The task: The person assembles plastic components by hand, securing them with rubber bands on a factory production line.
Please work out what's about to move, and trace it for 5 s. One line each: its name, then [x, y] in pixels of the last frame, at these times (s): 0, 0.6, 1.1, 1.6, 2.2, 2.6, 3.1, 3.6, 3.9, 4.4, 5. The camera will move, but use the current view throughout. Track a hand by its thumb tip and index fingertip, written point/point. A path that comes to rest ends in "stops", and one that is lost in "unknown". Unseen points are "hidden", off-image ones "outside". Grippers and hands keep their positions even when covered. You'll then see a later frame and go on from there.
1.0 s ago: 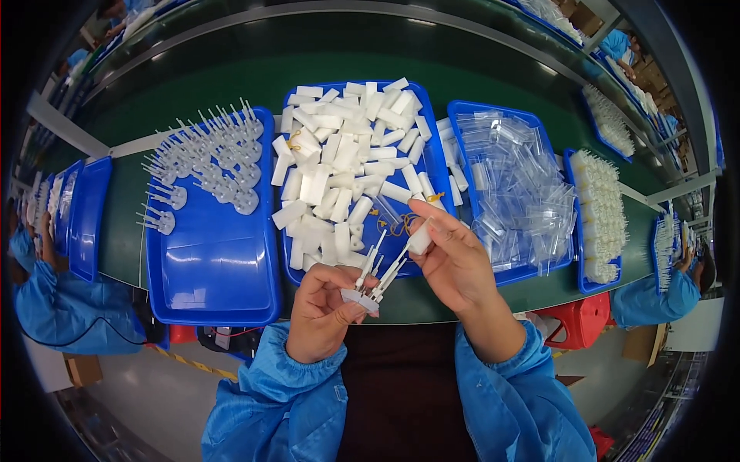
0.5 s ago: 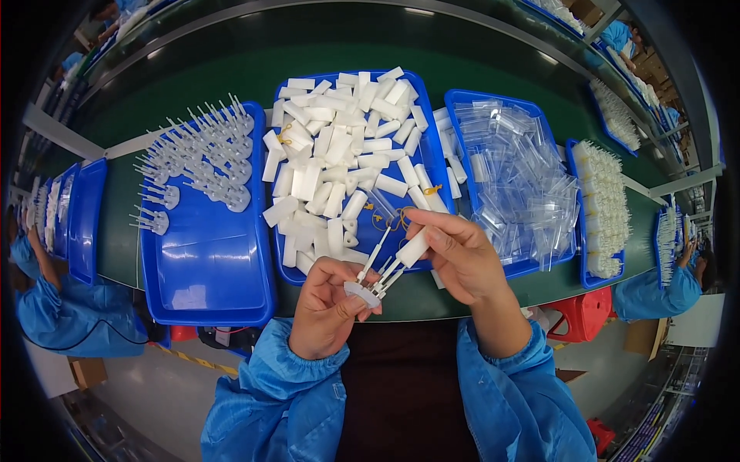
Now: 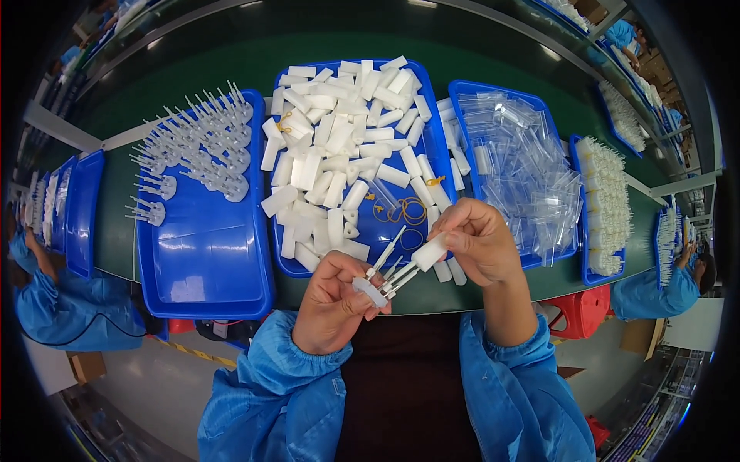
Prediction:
gray plastic base with prongs: [370, 291] [372, 284] [363, 302] [322, 296] [371, 301] [403, 315] [407, 309] [408, 315] [402, 308] [384, 308] [356, 296]
white foam block: [430, 253] [399, 275] [393, 290] [349, 271] [387, 274] [424, 294] [425, 288] [430, 293] [427, 290] [412, 300] [377, 270]
white foam block: [334, 191] [334, 191] [334, 191] [336, 188] [416, 197] [445, 228] [438, 247] [432, 269] [428, 267] [399, 293] [368, 266]
left hand: [364, 299]/[359, 274] [371, 292]/[363, 265] [360, 309]/[353, 283] [325, 304]/[303, 283] [368, 304]/[367, 295] [400, 319]/[405, 311] [401, 312]/[408, 305] [402, 316]/[409, 310] [400, 312]/[403, 301] [384, 316]/[380, 295] [357, 303]/[351, 285]
right hand: [446, 239]/[445, 228] [417, 262]/[416, 256] [401, 293]/[395, 277] [355, 185]/[343, 165] [418, 170]/[407, 163] [442, 193]/[421, 195] [445, 218]/[427, 207] [437, 255]/[439, 241] [443, 267]/[434, 246] [417, 285]/[410, 274] [376, 190]/[356, 181]

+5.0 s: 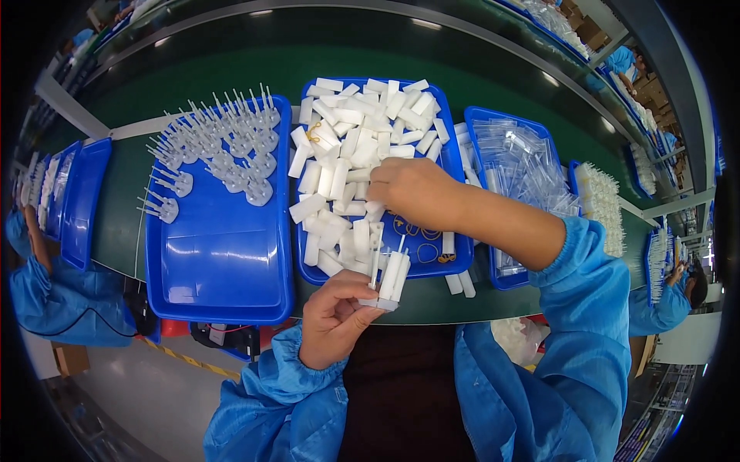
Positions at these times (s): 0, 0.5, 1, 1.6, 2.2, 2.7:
gray plastic base with prongs: [378, 304] [409, 311] [420, 317] [421, 325] [398, 312] [384, 304]
white foam block: [400, 280] [430, 291] [442, 298] [453, 309] [430, 298] [412, 288]
white foam block: [390, 276] [423, 285] [436, 294] [448, 305] [420, 288] [406, 281]
white foam block: hidden [434, 230] [454, 254] [446, 300] [408, 283] [395, 276]
left hand: [378, 312]/[374, 293] [402, 315]/[408, 305] [415, 322]/[422, 309] [424, 329]/[428, 311] [397, 319]/[390, 297] [382, 311]/[376, 290]
right hand: [394, 205]/[375, 195] [444, 233]/[428, 220] [466, 255]/[452, 235] [463, 297]/[457, 283] [425, 215]/[417, 193] [393, 180]/[384, 175]

